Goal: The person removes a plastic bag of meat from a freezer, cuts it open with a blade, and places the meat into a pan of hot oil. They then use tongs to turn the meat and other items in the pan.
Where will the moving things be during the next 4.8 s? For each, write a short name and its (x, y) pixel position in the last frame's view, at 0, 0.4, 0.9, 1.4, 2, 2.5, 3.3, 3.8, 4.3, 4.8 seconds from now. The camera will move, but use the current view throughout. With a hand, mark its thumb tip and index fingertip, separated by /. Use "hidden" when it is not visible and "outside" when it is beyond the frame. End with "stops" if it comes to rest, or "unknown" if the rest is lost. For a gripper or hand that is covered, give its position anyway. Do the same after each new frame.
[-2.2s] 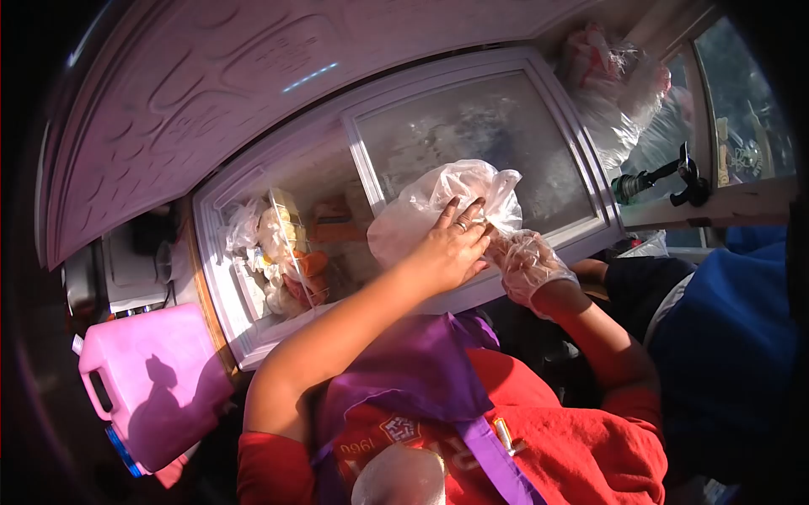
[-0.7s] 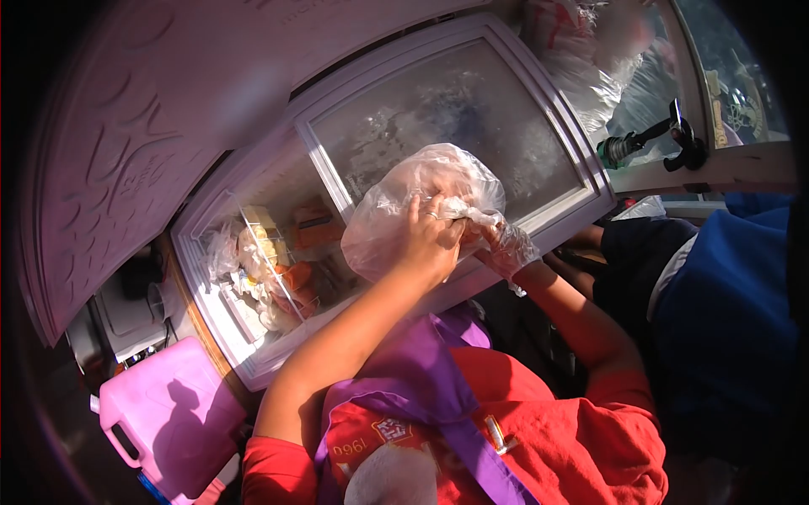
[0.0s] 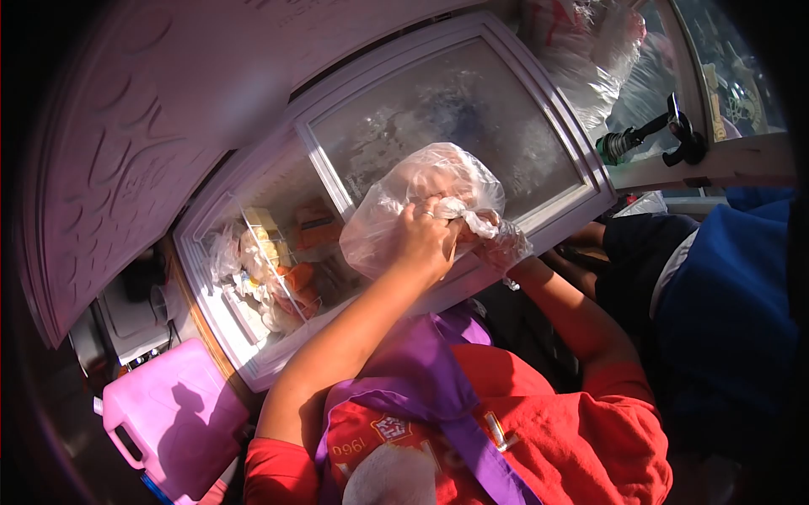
translucent plastic bag of meat: (423, 202) (420, 197) (433, 208) (440, 202) (440, 209) (426, 214) (409, 205) (421, 222) (418, 217) (419, 214)
left hand: (455, 235)/(460, 224) (444, 238)/(458, 219) (418, 217)/(431, 205) (401, 238)/(403, 231) (412, 242)/(422, 228) (386, 217)/(381, 190) (353, 228)/(353, 221) (369, 233)/(359, 213) (400, 274)/(380, 223) (401, 270)/(381, 221)
right hand: (476, 234)/(463, 219) (466, 254)/(461, 226) (486, 261)/(475, 236) (441, 242)/(423, 221) (439, 240)/(428, 220) (438, 230)/(431, 217) (400, 233)/(398, 224) (416, 230)/(403, 220) (409, 231)/(395, 221) (395, 238)/(380, 226)

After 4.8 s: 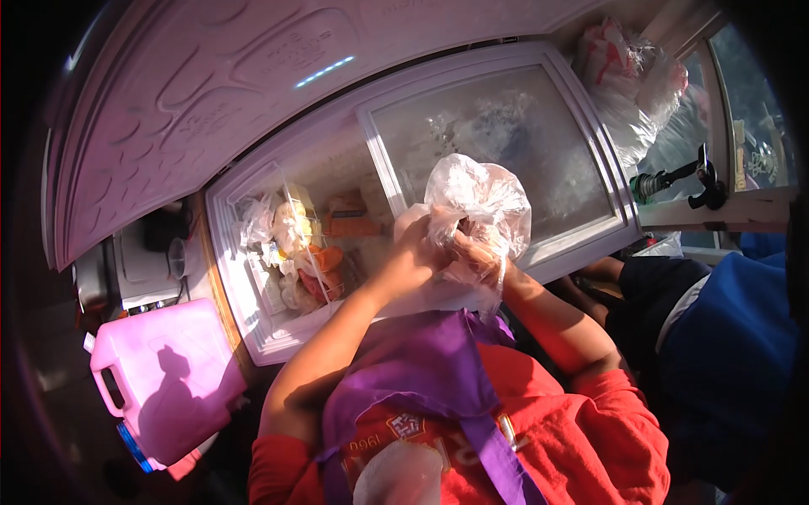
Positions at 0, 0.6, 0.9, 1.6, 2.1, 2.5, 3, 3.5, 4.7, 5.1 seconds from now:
left hand: (447, 261)/(436, 212) (426, 247)/(430, 214) (418, 222)/(420, 218) (441, 227)/(424, 197) (448, 251)/(412, 196) (446, 258)/(405, 201) (464, 284)/(478, 235) (482, 274)/(490, 230) (464, 238)/(463, 230) (463, 231)/(457, 223)
right hand: (447, 230)/(433, 217) (446, 265)/(447, 250) (446, 261)/(440, 234) (449, 255)/(451, 224) (474, 274)/(453, 258) (485, 298)/(474, 284) (502, 314)/(499, 305) (494, 300)/(499, 282) (464, 250)/(465, 231) (464, 242)/(466, 227)

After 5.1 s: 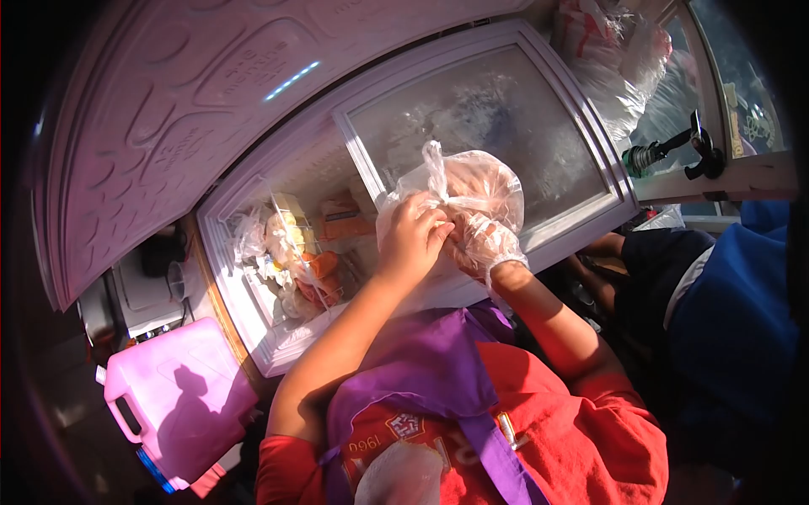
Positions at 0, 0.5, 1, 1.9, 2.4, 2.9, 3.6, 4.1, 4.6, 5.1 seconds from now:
left hand: (447, 227)/(441, 219) (446, 233)/(444, 222) (449, 239)/(442, 225) (445, 241)/(437, 222) (445, 240)/(437, 227) (445, 242)/(436, 229) (446, 243)/(440, 221) (445, 247)/(436, 223) (444, 242)/(435, 219) (457, 250)/(443, 221)

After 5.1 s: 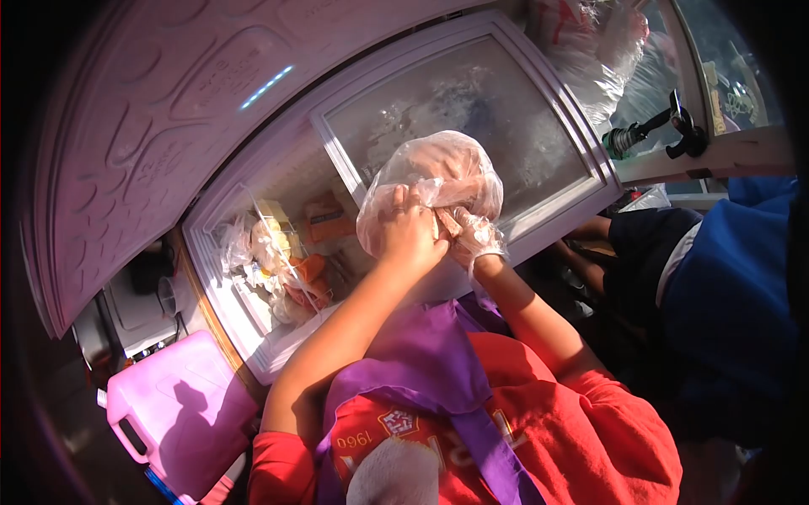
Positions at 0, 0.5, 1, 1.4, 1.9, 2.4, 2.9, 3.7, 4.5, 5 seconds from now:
frozen meat slice: hidden hidden (445, 223) (442, 223) (442, 222) (440, 208) (434, 202) (433, 208) (435, 204) (444, 199)
left hand: (442, 244)/(426, 215) (428, 240)/(426, 226) (426, 244)/(424, 226) (424, 250)/(421, 230) (423, 246)/(420, 217) (426, 223)/(422, 208) (422, 210)/(414, 199) (414, 207)/(407, 196) (421, 209)/(414, 203) (437, 220)/(420, 217)
right hand: (445, 229)/(441, 212) (442, 229)/(437, 216) (441, 226)/(433, 214) (438, 224)/(434, 215) (434, 221)/(433, 217) (448, 219)/(449, 213) (457, 238)/(452, 226) (476, 236)/(455, 226) (439, 217)/(435, 200) (446, 212)/(454, 203)

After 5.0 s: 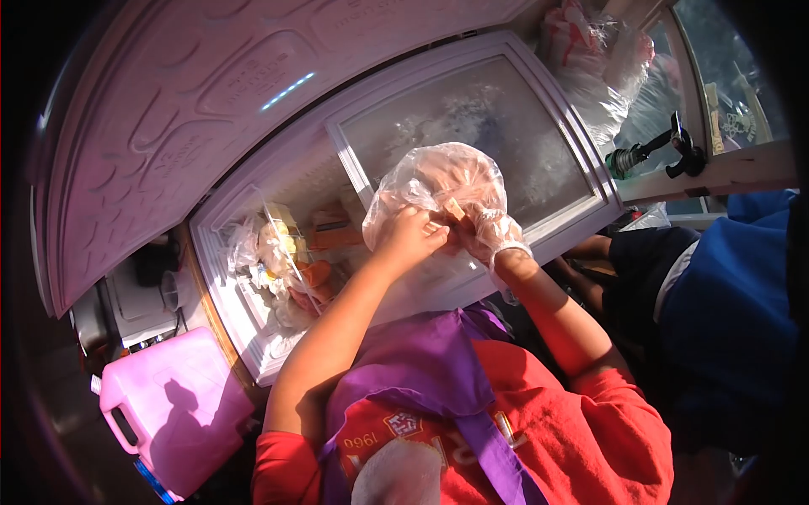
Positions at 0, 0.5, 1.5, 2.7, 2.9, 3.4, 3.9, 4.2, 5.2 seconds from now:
frozen meat slice: (454, 211) (454, 225) (491, 205) (457, 240) (481, 256) (516, 238) (476, 257) (487, 250) (523, 227)
left hand: (446, 231)/(429, 228) (447, 251)/(434, 243) (439, 238)/(438, 219) (442, 231)/(445, 194) (457, 232)/(467, 199) (455, 230)/(459, 203) (455, 220)/(462, 194) (459, 223)/(468, 198) (457, 242)/(462, 209)
right hand: (455, 223)/(462, 216) (470, 228)/(466, 218) (486, 223)/(494, 201) (464, 246)/(459, 236) (484, 265)/(481, 259) (508, 256)/(495, 229) (488, 262)/(474, 245) (466, 250)/(465, 238) (526, 237)/(505, 227)

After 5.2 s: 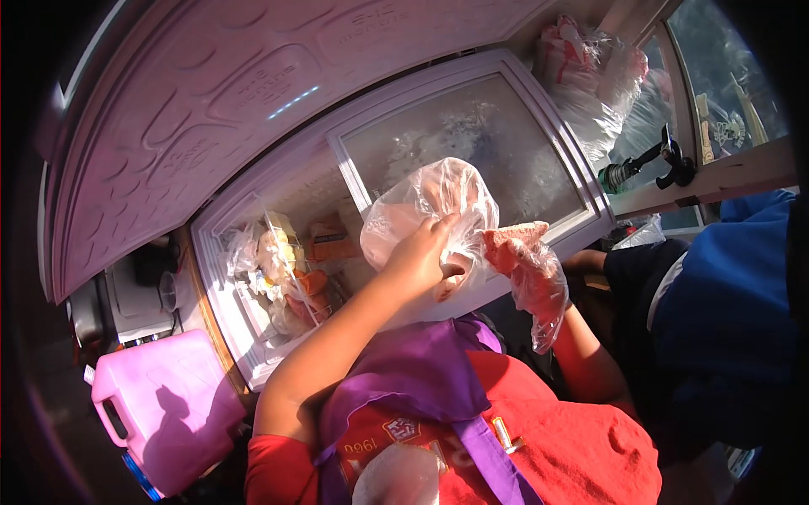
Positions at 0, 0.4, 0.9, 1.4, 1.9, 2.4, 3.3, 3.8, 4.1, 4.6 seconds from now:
translucent plastic bag of meat: (427, 215) (431, 212) (434, 211) (437, 214) (421, 232) (306, 367) (287, 487) (283, 486) (259, 478) (235, 478)
frozen meat slice: (513, 236) (471, 275) hidden hidden hidden hidden hidden hidden hidden hidden
white hinged freezer lid: (243, 104) (243, 104) (243, 104) (243, 104) (243, 104) (243, 104) (187, 127) (211, 235) (236, 296) (219, 365)
left hand: (450, 251)/(455, 220) (452, 236)/(447, 232) (466, 242)/(470, 222) (476, 232)/(473, 215) (437, 239)/(436, 230) (291, 364)/(307, 351) outside/(274, 501) (265, 502)/(263, 496) (243, 490)/(242, 484) (218, 486)/(218, 482)
right hand: (516, 244)/(496, 236) (468, 286)/(458, 281) (465, 271)/(458, 259) (474, 240)/(470, 236) (476, 274)/(460, 258) (305, 350)/(310, 306) (99, 122)/(99, 95) (293, 388)/(289, 377) (281, 398)/(280, 387) (249, 407)/(249, 399)

